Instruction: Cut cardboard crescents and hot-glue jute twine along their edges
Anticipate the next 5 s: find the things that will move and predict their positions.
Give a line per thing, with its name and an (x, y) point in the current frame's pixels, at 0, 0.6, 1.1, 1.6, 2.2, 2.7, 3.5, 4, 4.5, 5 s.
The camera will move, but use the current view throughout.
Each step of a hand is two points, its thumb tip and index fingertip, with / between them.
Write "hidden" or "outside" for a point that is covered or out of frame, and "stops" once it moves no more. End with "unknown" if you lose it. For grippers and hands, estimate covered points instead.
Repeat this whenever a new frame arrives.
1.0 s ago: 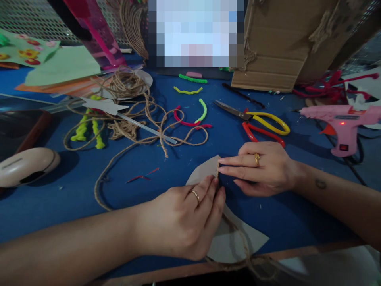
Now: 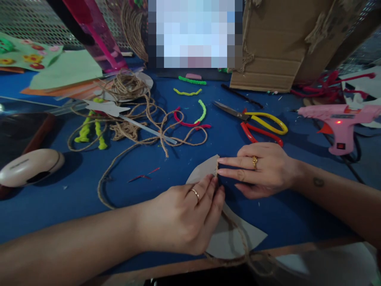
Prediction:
right hand: (235, 182)/(220, 173) (235, 185)/(221, 173) (235, 183)/(221, 171) (234, 170)/(220, 163) (234, 175)/(219, 169) (238, 169)/(223, 165) (235, 178)/(233, 173) (237, 181)/(242, 178) (237, 181)/(242, 179) (237, 185)/(243, 183)

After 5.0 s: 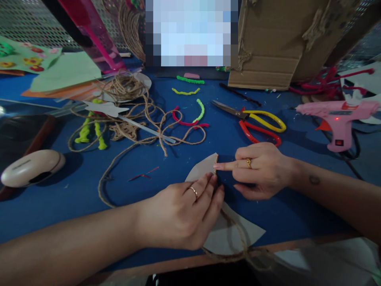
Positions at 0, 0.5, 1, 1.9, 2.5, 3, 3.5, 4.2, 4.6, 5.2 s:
cardboard crescent: (222, 228) (219, 228) (218, 224) (215, 216) (208, 211) (211, 211) (212, 210) (210, 208) (210, 211) (213, 208)
jute twine strand: (100, 188) (98, 190) (95, 191) (92, 190) (152, 192) (139, 162) (136, 163) (143, 208) (143, 211) (143, 162)
pink hot glue gun: (337, 117) (337, 117) (337, 117) (337, 117) (337, 117) (337, 117) (337, 117) (338, 117) outside (344, 157)
left hand: (213, 211)/(225, 192) (214, 208)/(224, 192) (215, 206)/(224, 192) (202, 220)/(203, 218) (170, 157)/(146, 155) (207, 187)/(206, 182) (208, 175)/(206, 174) (204, 171)/(207, 171) (207, 168)/(209, 169) (211, 161)/(211, 161)
right hand: (235, 182)/(241, 181) (234, 182)/(240, 181) (235, 182)/(231, 177) (236, 183)/(224, 173) (236, 182)/(234, 176) (237, 181)/(239, 177) (277, 180)/(280, 181) (320, 138)/(320, 137) (348, 150)/(349, 157) (321, 181)/(318, 175)

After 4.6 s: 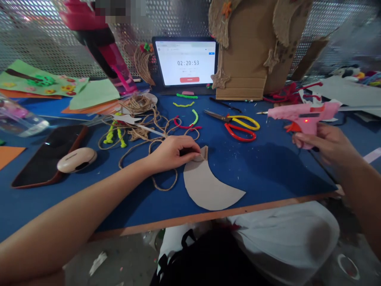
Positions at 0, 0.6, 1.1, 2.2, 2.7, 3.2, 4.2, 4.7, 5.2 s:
cardboard crescent: (203, 188) (205, 187) (246, 161) (246, 156) (246, 156) (253, 151) (270, 169) (260, 169) (256, 170)
jute twine strand: (155, 183) (154, 151) (178, 149) (195, 155) (195, 155) (195, 155) (195, 155) (195, 155) (194, 143)
pink hot glue gun: (305, 118) (281, 138) (281, 121) (303, 100) (304, 99) (305, 99) (306, 101) (299, 108) hidden
red and yellow handled scissors: (233, 123) (233, 123) (233, 123) (243, 124) (238, 116) stops
left hand: (198, 154)/(200, 156) (202, 150)/(203, 152) (224, 140)/(223, 142) (237, 134)/(238, 135) (234, 122)/(230, 125) (254, 169)/(254, 169) (274, 189)/(274, 182) (248, 176)/(254, 176) (250, 156)/(253, 155)
right hand: (294, 136)/(298, 142) (275, 156)/(276, 155) (275, 139)/(278, 134) (291, 117)/(298, 125) (292, 117)/(298, 124) (293, 116)/(286, 115) (294, 118)/(289, 119) (290, 123)/(287, 126) unknown

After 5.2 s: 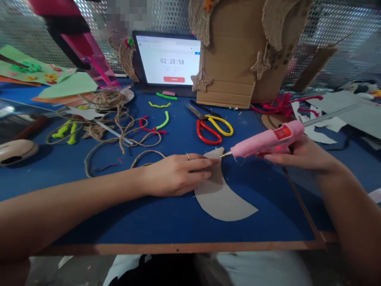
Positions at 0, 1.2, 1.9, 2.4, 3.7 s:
left hand: (203, 179)/(212, 177) (206, 165)/(216, 160) (205, 166)/(216, 160) stops

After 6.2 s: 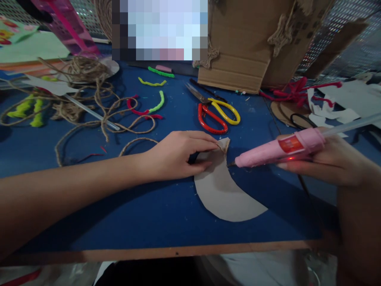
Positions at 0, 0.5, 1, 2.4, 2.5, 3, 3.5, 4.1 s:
cardboard crescent: (217, 193) (217, 193) (217, 193) (218, 191) (218, 191) (216, 192) (208, 195) (210, 204)
pink hot glue gun: (286, 149) (286, 151) (286, 150) (290, 109) (287, 110) (287, 113) stops
left hand: (207, 160)/(221, 154) (208, 160)/(221, 153) (208, 160)/(221, 154) (209, 163)/(223, 155) (209, 163)/(224, 155) (209, 162)/(223, 155) (205, 165)/(220, 160) (207, 181)/(221, 178)
right hand: (278, 165)/(263, 158) (281, 167)/(274, 164) (282, 167)/(271, 162) (275, 124)/(284, 129) (273, 123)/(283, 128) outside (234, 151)/(226, 145) (229, 154)/(227, 154)

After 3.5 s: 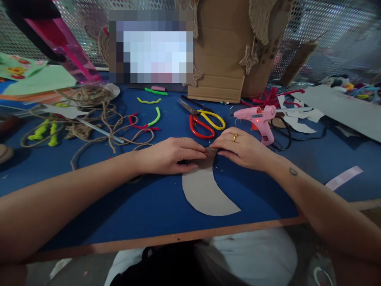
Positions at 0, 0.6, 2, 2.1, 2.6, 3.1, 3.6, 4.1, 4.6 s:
cardboard crescent: (201, 189) (202, 195) (209, 201) (209, 201) (209, 201) (209, 202) (209, 202) (212, 202) (216, 202)
jute twine strand: (141, 145) (141, 150) (146, 154) (146, 154) (145, 154) (145, 154) (145, 154) (145, 155) (147, 158)
left hand: (196, 165)/(208, 160) (198, 176)/(209, 173) (203, 193)/(214, 185) (204, 193)/(214, 186) (202, 195)/(214, 186) (204, 194)/(214, 185) (203, 194)/(214, 186) (201, 201)/(214, 188) (203, 207)/(215, 193)
right hand: (220, 152)/(213, 148) (216, 154)/(215, 154) (214, 159)/(215, 155) (214, 159)/(215, 155) (216, 155)/(215, 154) (212, 161)/(215, 154) (210, 165)/(215, 153) stops

